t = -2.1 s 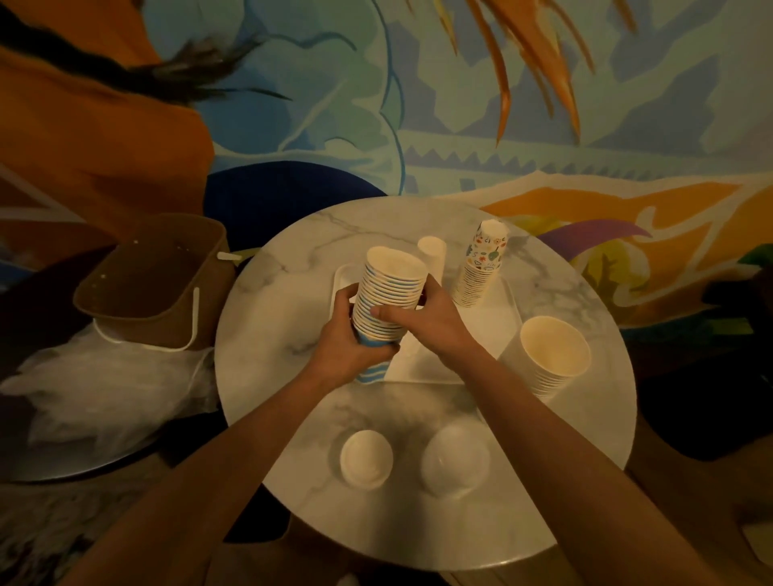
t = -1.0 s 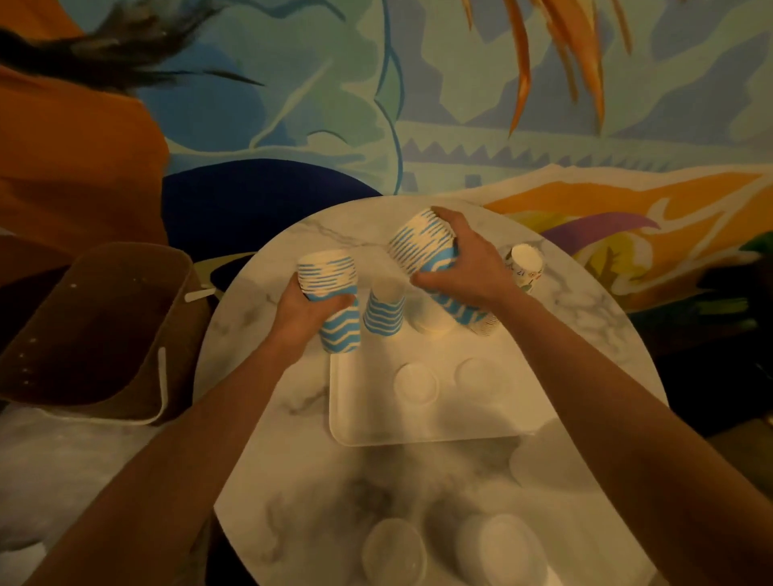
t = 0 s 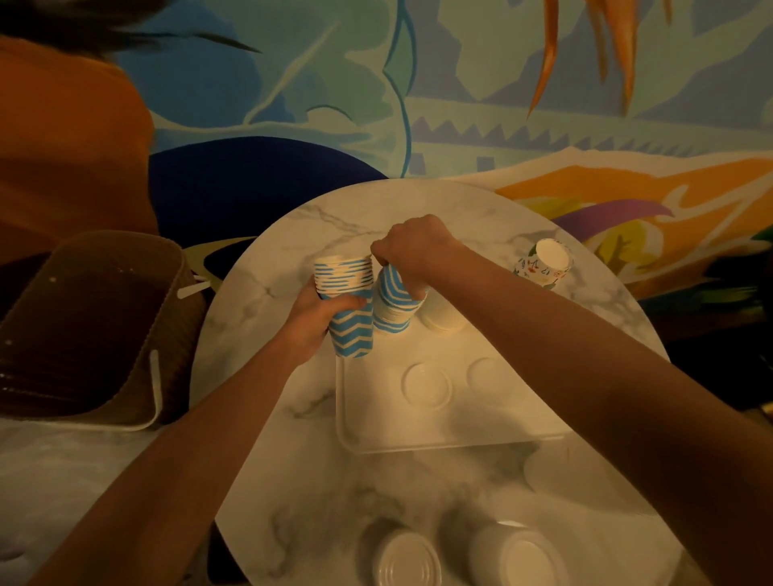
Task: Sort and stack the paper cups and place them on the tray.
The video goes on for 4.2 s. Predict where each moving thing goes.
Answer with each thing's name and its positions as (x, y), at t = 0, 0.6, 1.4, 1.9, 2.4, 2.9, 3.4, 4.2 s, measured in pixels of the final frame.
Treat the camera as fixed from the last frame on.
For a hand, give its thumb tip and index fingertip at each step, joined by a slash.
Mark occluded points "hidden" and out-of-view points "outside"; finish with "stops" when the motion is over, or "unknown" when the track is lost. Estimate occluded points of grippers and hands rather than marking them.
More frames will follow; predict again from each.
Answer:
stack of blue wave-striped paper cups: (348, 306) (346, 264) (454, 224) (423, 250) (395, 277) (395, 278) (384, 265) (384, 265)
stack of tall white paper cups: (565, 474) (565, 474) (565, 474) (565, 474) (565, 474) (565, 474) (565, 474) (604, 458)
left hand: (363, 303)/(364, 281) (373, 269)/(356, 236) (398, 230)/(380, 209) (358, 245)/(357, 238) (378, 234)/(367, 215) (387, 259)/(373, 229) (579, 446)/(539, 353) (636, 525)/(590, 425)
right hand: (413, 281)/(383, 252) (389, 274)/(386, 236) (503, 212)/(489, 229) (433, 216)/(475, 190) (384, 268)/(394, 217) (414, 261)/(418, 213) (583, 292)/(584, 268) (668, 528)/(641, 409)

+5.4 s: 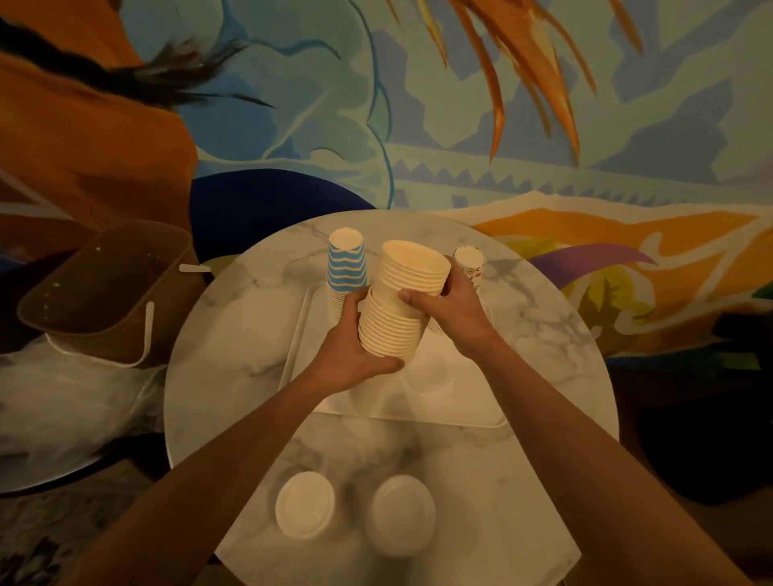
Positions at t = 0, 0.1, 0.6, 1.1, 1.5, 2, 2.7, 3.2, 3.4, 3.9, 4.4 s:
stack of tall white paper cups: (394, 317) (392, 321) (392, 314) (346, 326) (339, 327) (345, 324) (351, 321) (397, 282) (413, 287) (403, 306) (364, 338)
left hand: (407, 366)/(375, 289) (405, 368)/(373, 291) (396, 365)/(369, 292) (364, 330)/(327, 273) (355, 332)/(319, 276) (361, 328)/(325, 275) (369, 324)/(334, 271) (413, 293)/(370, 229) (432, 291)/(390, 228) (423, 305)/(381, 245) (386, 322)/(351, 264)
right hand: (398, 297)/(419, 260) (402, 286)/(423, 255) (427, 232)/(467, 207) (433, 275)/(409, 210) (419, 255)/(392, 229) (415, 259)/(399, 246) (402, 269)/(395, 250) (422, 238)/(414, 246) (439, 221)/(423, 229) (400, 289)/(409, 247) (443, 192)/(475, 174)

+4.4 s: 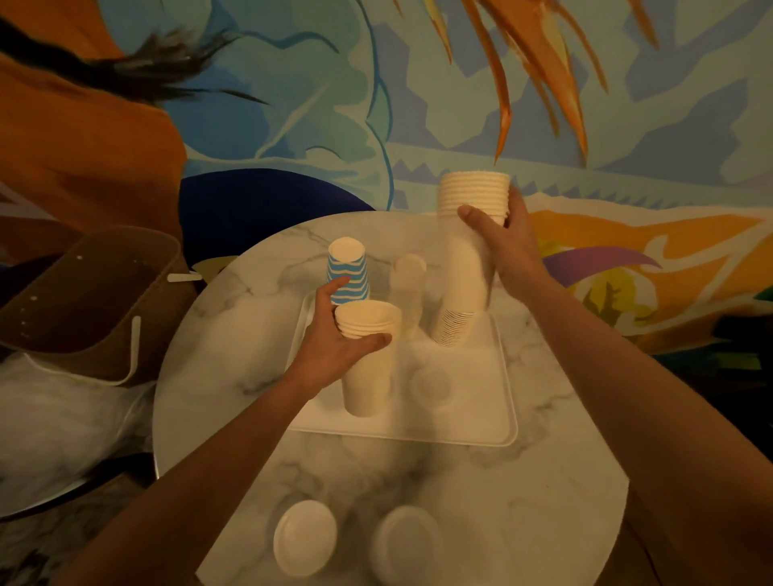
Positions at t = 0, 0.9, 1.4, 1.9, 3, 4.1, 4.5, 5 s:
stack of tall white paper cups: (367, 358) (356, 352) (358, 346) (360, 344) (460, 238) (406, 268) (404, 274) (405, 277)
left hand: (391, 343)/(353, 279) (368, 333)/(332, 276) (372, 324)/(336, 267) (373, 321)/(335, 265) (461, 218)/(397, 190) (379, 210)/(391, 211) (385, 212)/(403, 221) (411, 276)/(389, 249)
right hand: (454, 205)/(487, 183) (433, 282)/(393, 246) (432, 273)/(384, 229) (391, 257)/(376, 233) (497, 235)/(481, 249) (395, 250)/(410, 204) (397, 255)/(413, 203) (422, 276)/(433, 242)

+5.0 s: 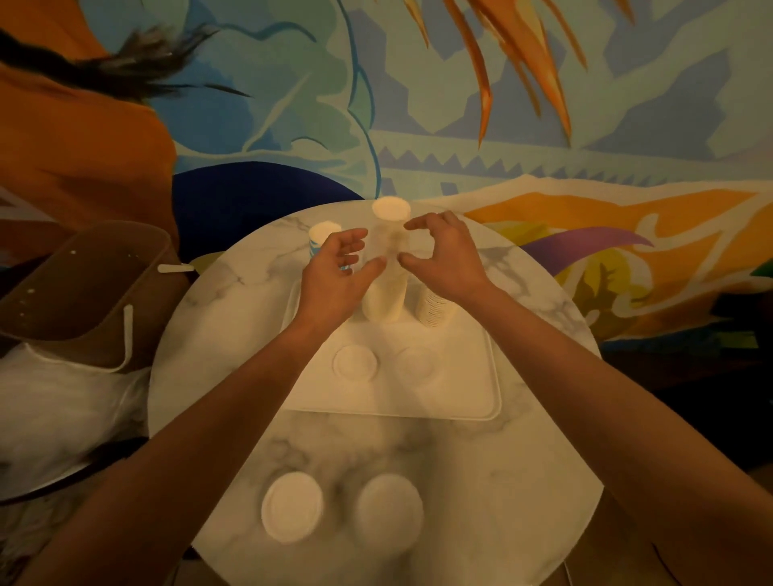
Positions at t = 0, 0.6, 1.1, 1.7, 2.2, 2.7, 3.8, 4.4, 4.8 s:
stack of clear plastic lids: (389, 512) (389, 512) (388, 506) (414, 392) (427, 353) (425, 356) (418, 353) stops
stack of white cup lids: (292, 506) (292, 506) (292, 506) (292, 506) (292, 506) (292, 506) (292, 506) (290, 508) (302, 475)
left hand: (383, 254)/(363, 229) (396, 479)/(365, 432) (395, 508)/(380, 490) (414, 393)/(408, 384) (426, 344)/(418, 342) (422, 346)/(417, 347) (313, 468)/(286, 435) (286, 507)/(285, 478) (292, 475)/(295, 462)
right hand: (397, 254)/(407, 222) (404, 469)/(407, 460) (393, 515)/(396, 513) (423, 387)/(422, 384) (432, 338)/(431, 345) (427, 340)/(427, 351) (339, 475)/(345, 485) (295, 506)/(302, 497) (308, 475)/(311, 459)

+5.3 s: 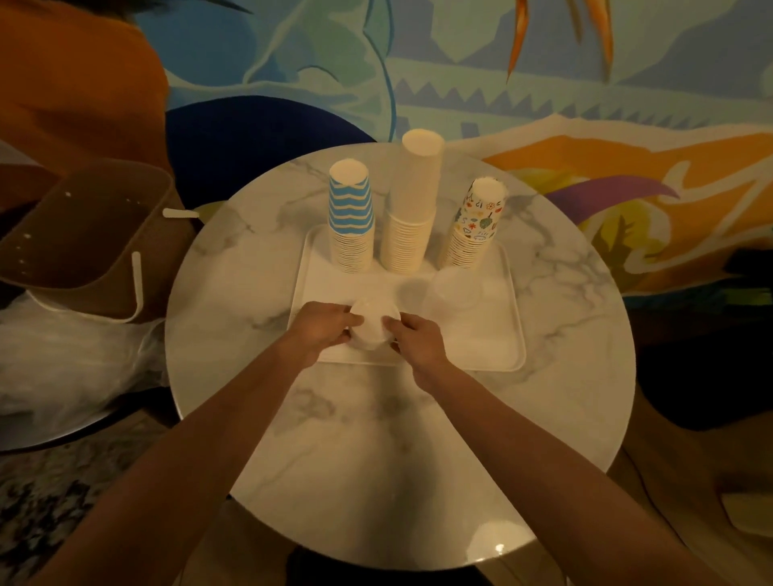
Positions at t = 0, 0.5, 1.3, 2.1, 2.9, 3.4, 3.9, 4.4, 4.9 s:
stack of blue wave-striped paper cups: (350, 215) (350, 215) (350, 215) (352, 210) (352, 218) (323, 214) (313, 223) (357, 218) (414, 186)
stack of tall white paper cups: (412, 203) (412, 203) (412, 203) (412, 203) (414, 186) (391, 176) (349, 170) (349, 118) (349, 118)
left hand: (361, 320)/(358, 309) (366, 306)/(360, 300) (366, 310)/(359, 298) (380, 236)/(328, 195) (380, 249)/(341, 226) (355, 251)/(317, 219) (348, 266)/(307, 227) (389, 265)/(353, 224) (423, 248)/(388, 197)
right hand: (385, 318)/(385, 316) (391, 310)/(389, 307) (384, 316)/(390, 305) (397, 204)/(452, 190) (387, 208)/(433, 200) (371, 204)/(415, 195) (334, 207)/(378, 196) (383, 238)/(373, 205) (391, 230)/(414, 194)

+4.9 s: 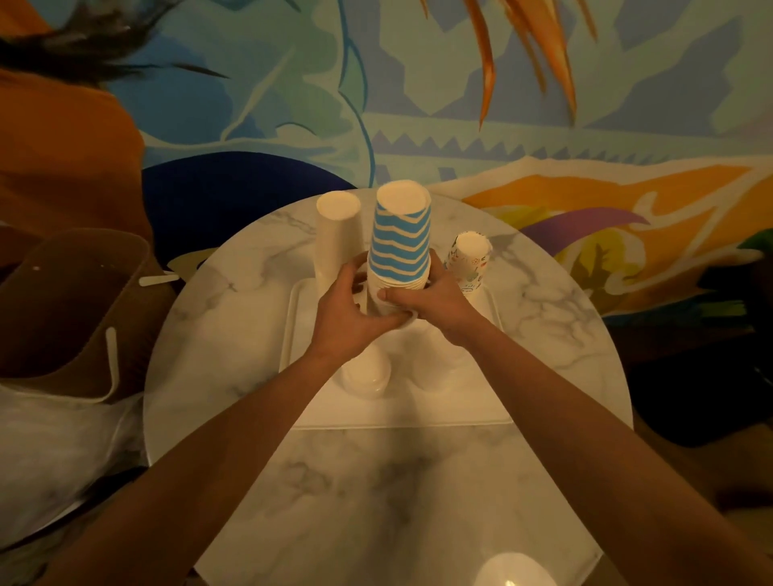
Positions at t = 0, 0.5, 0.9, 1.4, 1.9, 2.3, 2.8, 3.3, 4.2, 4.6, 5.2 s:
stack of blue wave-striped paper cups: (399, 251) (402, 251) (390, 260) (391, 270) (388, 268) (387, 266) (388, 271) (398, 269) (406, 268) stops
stack of tall white paper cups: (338, 248) (337, 245) (332, 244) (331, 248) (325, 250) stops
left hand: (411, 313)/(372, 260) (366, 260)/(305, 214) (361, 252)/(316, 226) (357, 254)/(314, 229) (349, 251)/(303, 227) (345, 249)/(299, 227) (366, 279)/(320, 242) (415, 267)/(386, 209) (420, 269)/(373, 224) (443, 329)/(403, 316) (449, 349)/(442, 354)
right hand: (378, 295)/(398, 255) (376, 276)/(414, 251) (368, 284)/(407, 263) (367, 295)/(403, 275) (370, 272)/(399, 241) (368, 275)/(397, 244) (413, 250)/(447, 204) (449, 275)/(476, 223) (456, 268)/(494, 231) (464, 319)/(470, 322) (446, 346)/(446, 354)

